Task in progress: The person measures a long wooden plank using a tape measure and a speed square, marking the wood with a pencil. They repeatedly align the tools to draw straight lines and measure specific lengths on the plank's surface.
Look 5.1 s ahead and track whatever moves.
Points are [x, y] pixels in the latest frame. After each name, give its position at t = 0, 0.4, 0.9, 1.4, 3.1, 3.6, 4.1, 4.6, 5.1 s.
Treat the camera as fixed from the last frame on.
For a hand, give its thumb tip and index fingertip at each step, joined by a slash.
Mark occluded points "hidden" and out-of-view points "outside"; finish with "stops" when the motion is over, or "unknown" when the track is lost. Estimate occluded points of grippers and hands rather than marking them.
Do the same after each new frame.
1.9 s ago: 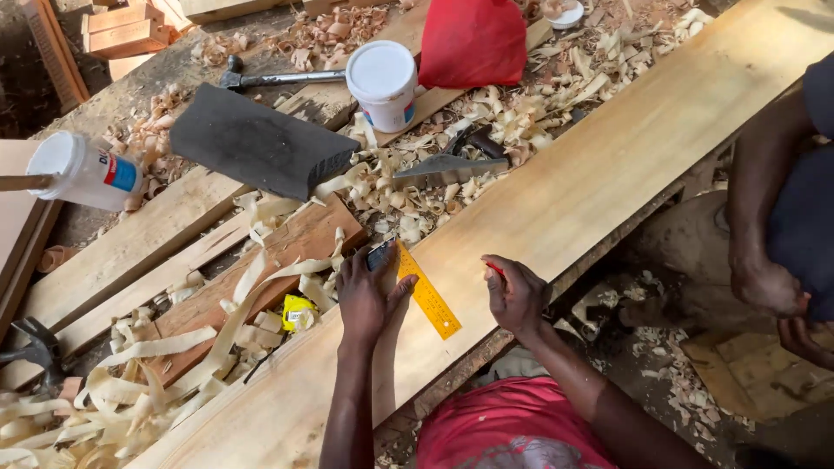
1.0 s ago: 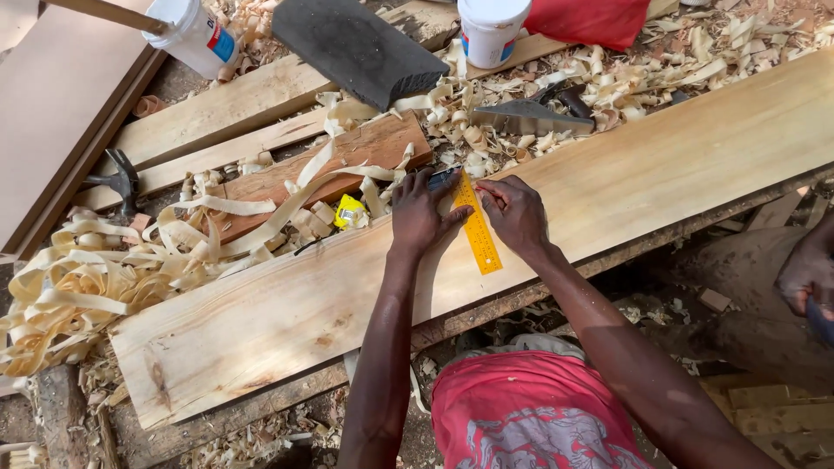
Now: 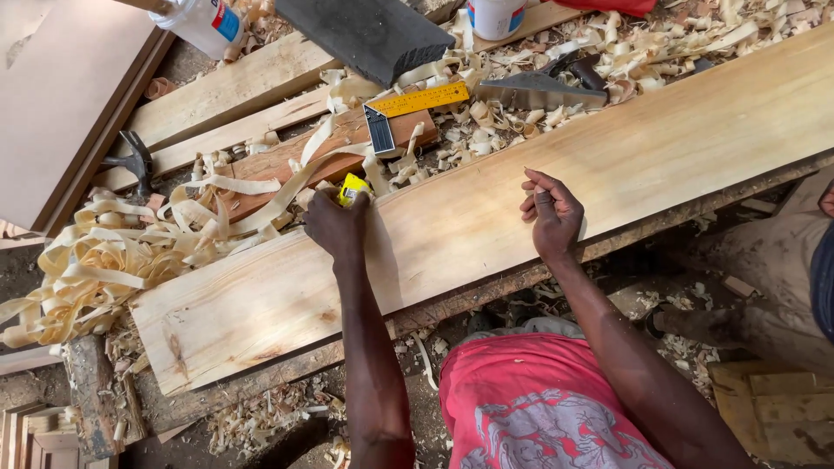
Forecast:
yellow tape measure: [353, 190] [340, 176] [346, 242] [471, 298] hidden hidden [359, 233] [352, 225] [356, 224]
red pencil: [540, 190] [563, 200] [537, 234] [510, 271] hidden hidden [770, 66] [537, 152] [495, 165]
left hand: [363, 197]/[336, 193] [359, 188]/[340, 182] [301, 249]/[357, 230] [509, 305]/[476, 269] unknown
right hand: [541, 187]/[530, 171] [552, 203]/[542, 198] [497, 255]/[478, 252] [479, 294]/[488, 283] [677, 49]/[655, 53] [817, 38]/[801, 33] [756, 58]/[744, 62] [537, 160]/[541, 135] [474, 168]/[478, 156]

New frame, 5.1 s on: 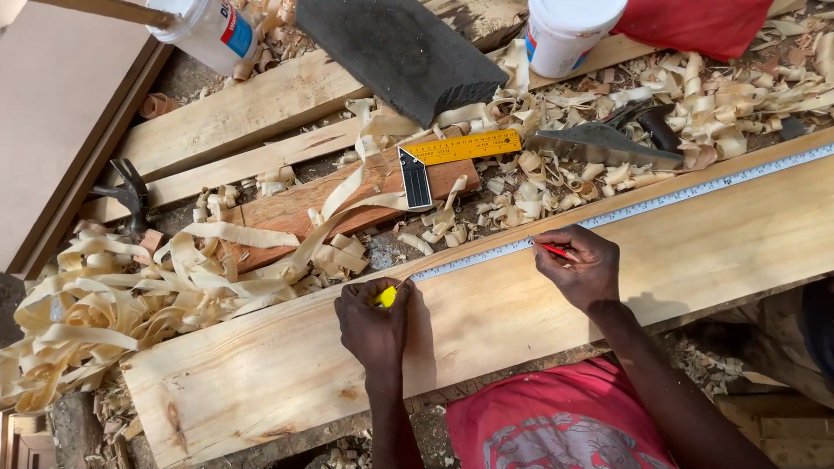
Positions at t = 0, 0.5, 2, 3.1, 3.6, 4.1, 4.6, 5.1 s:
red pencil: [558, 251] [529, 267] [535, 258] stops
right hand: [531, 250]/[537, 238] [509, 263]/[516, 260] [516, 256]/[527, 255] stops

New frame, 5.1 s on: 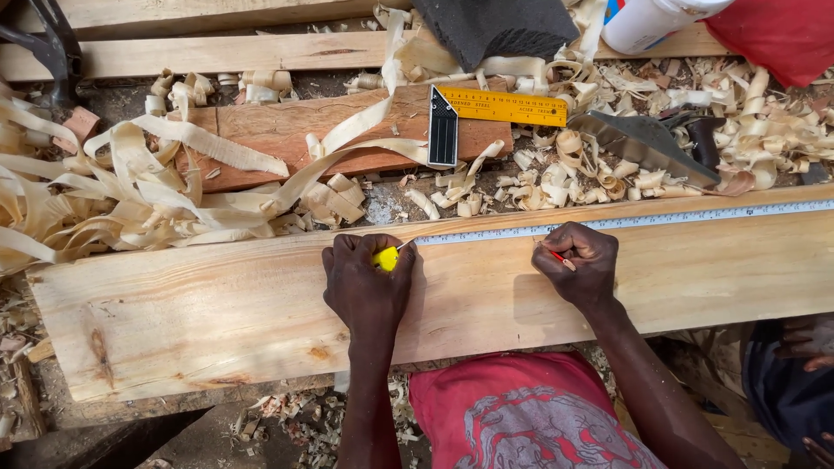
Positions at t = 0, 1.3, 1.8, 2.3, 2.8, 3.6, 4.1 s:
yellow tape measure: [386, 258] [386, 259] [388, 261] [396, 275] [448, 289] [572, 306] [615, 327]
red pencil: [559, 257] [561, 259] [624, 262] [661, 261] [670, 245] [708, 238] [719, 279]
left hand: [407, 245]/[390, 247] [409, 248]/[392, 248] [408, 252]/[392, 250] [412, 272]/[413, 267] [466, 299]/[472, 287] [611, 291]/[614, 305] [660, 326]/[651, 344]
right hand: [535, 246]/[550, 257] [534, 246]/[547, 255] [608, 232]/[612, 226] [628, 241]/[632, 235] [649, 222]/[654, 226] [691, 234]/[693, 233] [698, 272]/[719, 289]

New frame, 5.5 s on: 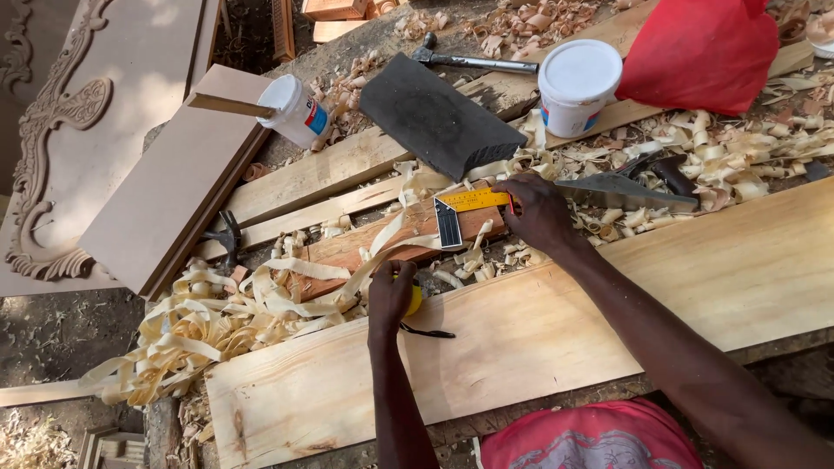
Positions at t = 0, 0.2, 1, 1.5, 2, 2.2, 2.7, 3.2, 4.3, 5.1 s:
yellow try square with black handle: [472, 203] [471, 205] [531, 291] [533, 303] stops
yellow tape measure: [412, 300] [397, 279] [420, 282] stops
red pencil: [512, 207] [511, 201] [594, 325] [597, 280] [564, 290] [560, 297] [564, 322] [568, 321] [559, 299] [557, 298]
left hand: [414, 268]/[413, 271] [398, 265]/[377, 258] [514, 257]/[514, 236] [532, 289]/[526, 259] [538, 314]/[526, 262] stops
right hand: [507, 206]/[495, 187] [505, 208]/[496, 189] [575, 317]/[563, 304] [594, 285]/[595, 270] [552, 288]/[550, 276] [548, 297]/[546, 286] [558, 319]/[552, 313] [554, 313]/[548, 306] [547, 291]/[543, 287] [543, 288]/[540, 284]

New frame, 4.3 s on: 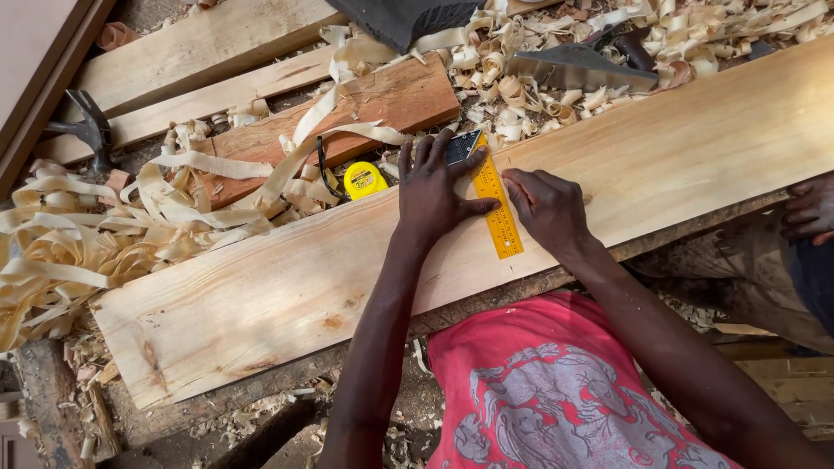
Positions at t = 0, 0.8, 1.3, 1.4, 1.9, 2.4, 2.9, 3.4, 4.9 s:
yellow try square with black handle: [493, 195] [488, 195] [488, 195] [489, 196] [489, 196] [417, 129] [517, 262] [506, 251] [506, 244]
red pencil: [519, 189] [517, 188] [532, 237] [525, 212] [540, 250] [629, 242] [541, 303] [561, 289] [546, 230]
left hand: [499, 206]/[483, 151] [498, 207]/[482, 152] [497, 208]/[482, 152] [498, 207]/[482, 151] [500, 204]/[483, 150] [431, 181]/[444, 191] [540, 324]/[522, 264] [514, 320]/[513, 240] [508, 317]/[514, 230]
right hand: [506, 181]/[502, 177] [502, 177]/[499, 173] [519, 229]/[517, 226] [512, 205]/[509, 199] [527, 239]/[526, 237] [597, 236]/[601, 211] [537, 313]/[532, 313] [568, 293]/[550, 267] [534, 226]/[528, 212]

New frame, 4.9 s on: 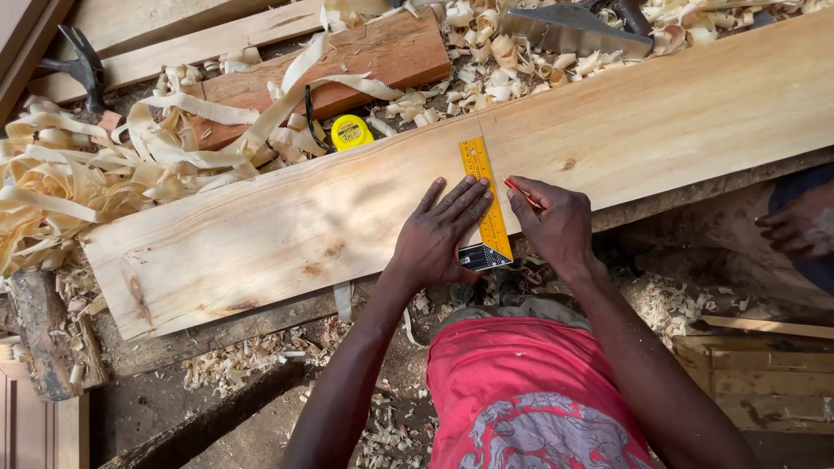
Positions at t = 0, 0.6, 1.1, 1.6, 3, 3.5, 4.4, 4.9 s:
yellow try square with black handle: [486, 208] [486, 213] [486, 210] [486, 208] [484, 212] [484, 211] [483, 209] [465, 220]
red pencil: [525, 195] [512, 182] [510, 186] [509, 184] [522, 239] [529, 286] [532, 274] [556, 213]
left hand: [483, 281]/[494, 195] [479, 283]/[493, 199] [486, 282]/[491, 198] [482, 282]/[493, 196] [479, 283]/[489, 199] [477, 282]/[489, 200] [477, 281]/[489, 198] [463, 279]/[452, 246]
right hand: [513, 191]/[508, 177] [503, 182]/[498, 168] [499, 183]/[492, 173] [499, 178]/[491, 168] [511, 233]/[504, 215] [535, 287]/[523, 284] [531, 274]/[521, 269] [542, 215]/[542, 204]

